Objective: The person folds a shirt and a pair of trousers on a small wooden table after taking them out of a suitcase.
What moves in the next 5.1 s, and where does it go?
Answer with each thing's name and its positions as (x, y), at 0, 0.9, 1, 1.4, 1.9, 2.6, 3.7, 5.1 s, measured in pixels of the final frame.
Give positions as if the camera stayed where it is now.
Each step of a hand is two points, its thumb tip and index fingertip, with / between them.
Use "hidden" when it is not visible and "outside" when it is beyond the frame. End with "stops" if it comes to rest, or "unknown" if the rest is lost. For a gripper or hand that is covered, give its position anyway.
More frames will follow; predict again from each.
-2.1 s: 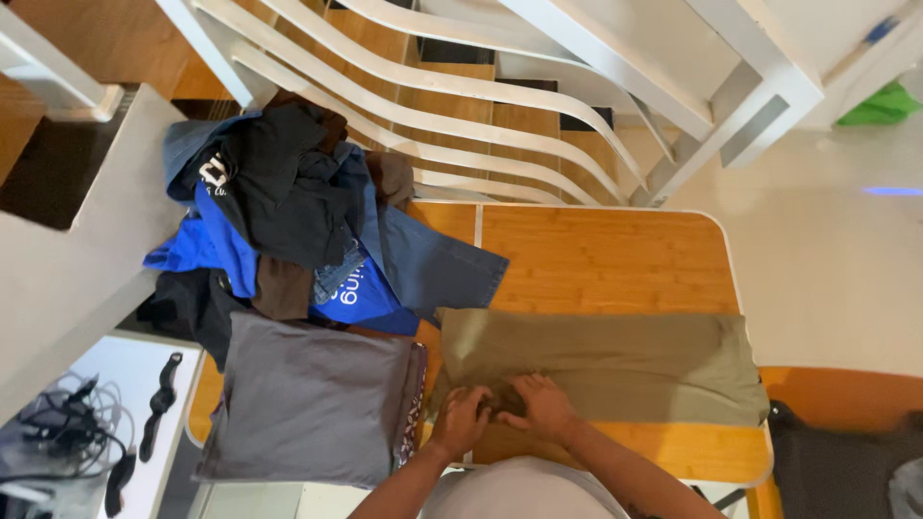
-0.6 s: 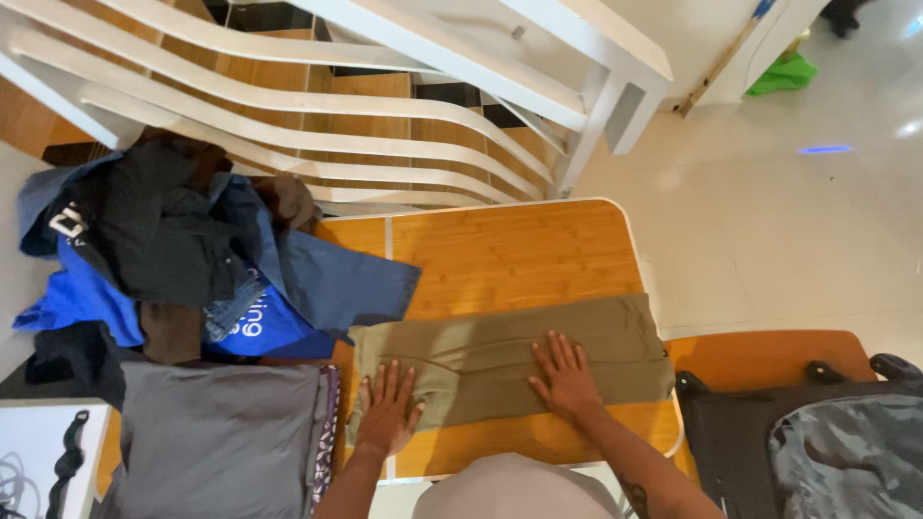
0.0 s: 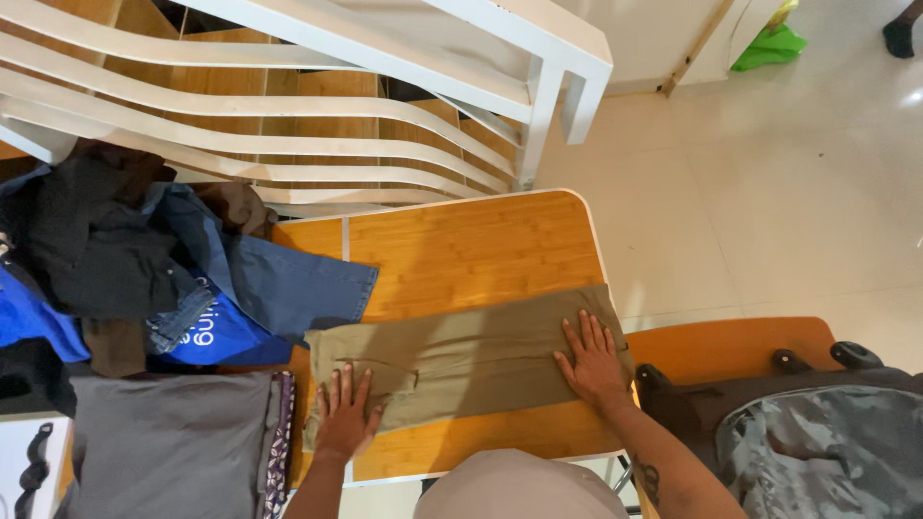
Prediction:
olive green trousers: (464, 363) (468, 369) (468, 368) (469, 365) (472, 367) (390, 381) (374, 380) (368, 387)
left hand: (378, 409)/(366, 371) (424, 396)/(397, 366) (426, 397)/(398, 366) (426, 394)/(399, 364) (431, 397)/(402, 366) (385, 361)/(411, 346) (370, 409)/(324, 400) (324, 445)/(306, 432)
right hand: (557, 354)/(567, 319) (607, 334)/(627, 330) (608, 334)/(625, 332) (601, 333)/(623, 336) (598, 327)/(616, 326) (412, 362)/(413, 352) (335, 353)/(338, 341) (337, 352)/(346, 326)

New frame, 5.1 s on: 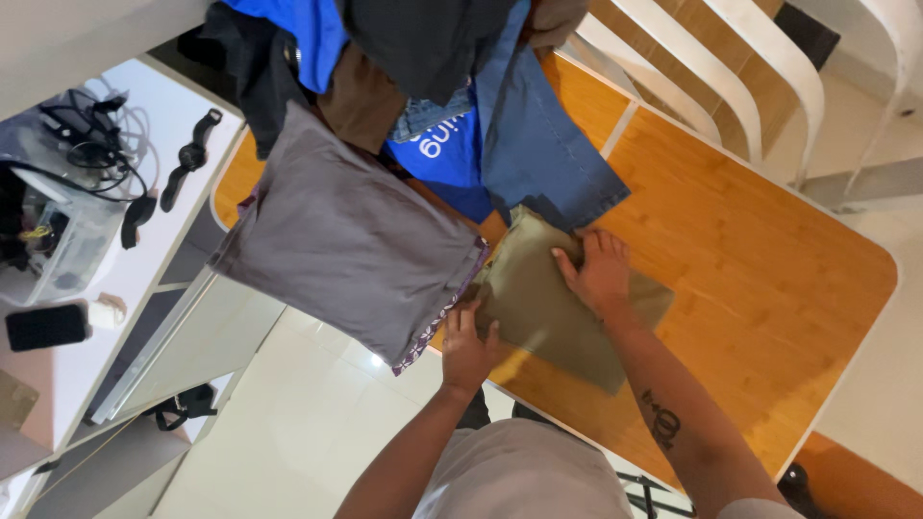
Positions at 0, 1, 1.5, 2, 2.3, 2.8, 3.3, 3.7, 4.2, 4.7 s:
olive green trousers: (565, 306) (641, 356) (654, 375) (640, 373) (644, 375) (615, 338) (520, 329) (443, 316) (361, 248) (356, 238)
left hand: (490, 325)/(481, 301) (606, 283)/(620, 278) (652, 288)/(624, 250) (629, 296)/(620, 278) (620, 311)/(619, 302) (552, 306)/(558, 287) (462, 356)/(468, 343) (386, 365)/(390, 345) (286, 253)/(279, 261) (273, 243)/(276, 242)
right hand: (556, 250)/(577, 230) (693, 373)/(706, 375) (707, 382)/(723, 387) (710, 335)/(716, 343) (713, 333)/(710, 329) (670, 292)/(660, 280) (565, 272)/(554, 261) (474, 248)/(469, 240) (364, 197)/(385, 165) (442, 247)/(461, 220)

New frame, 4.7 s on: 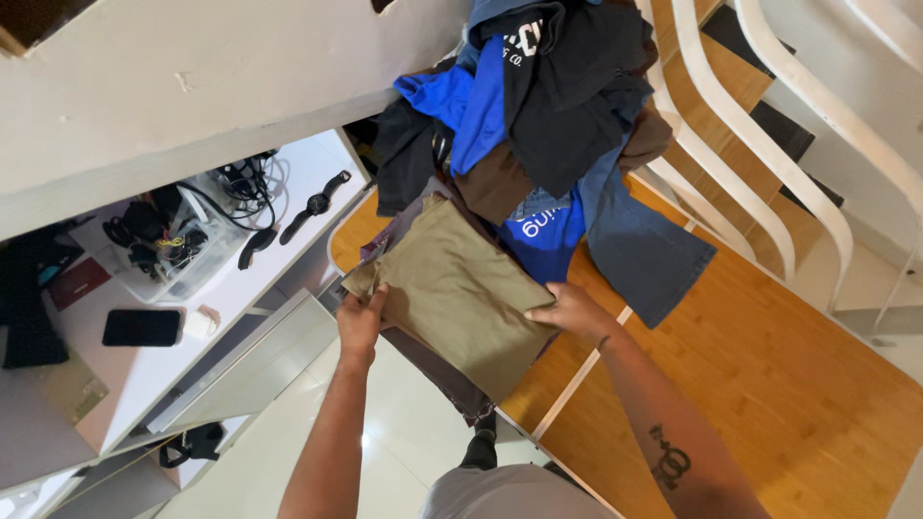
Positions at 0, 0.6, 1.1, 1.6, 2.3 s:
olive green trousers: (450, 296) (455, 304) (449, 306) (441, 310) (458, 322)
stack of folded grey and patterned clothes: (444, 306) (444, 306) (444, 306) (444, 316) (461, 330)
left hand: (380, 287)/(378, 287) (379, 291)/(369, 288) (372, 303)/(364, 294) (403, 325)/(361, 331) (427, 341)/(406, 349)
right hand: (527, 316)/(539, 297) (528, 324)/(538, 317) (521, 352)/(524, 348) (511, 303)/(541, 273) (498, 308)/(506, 302)

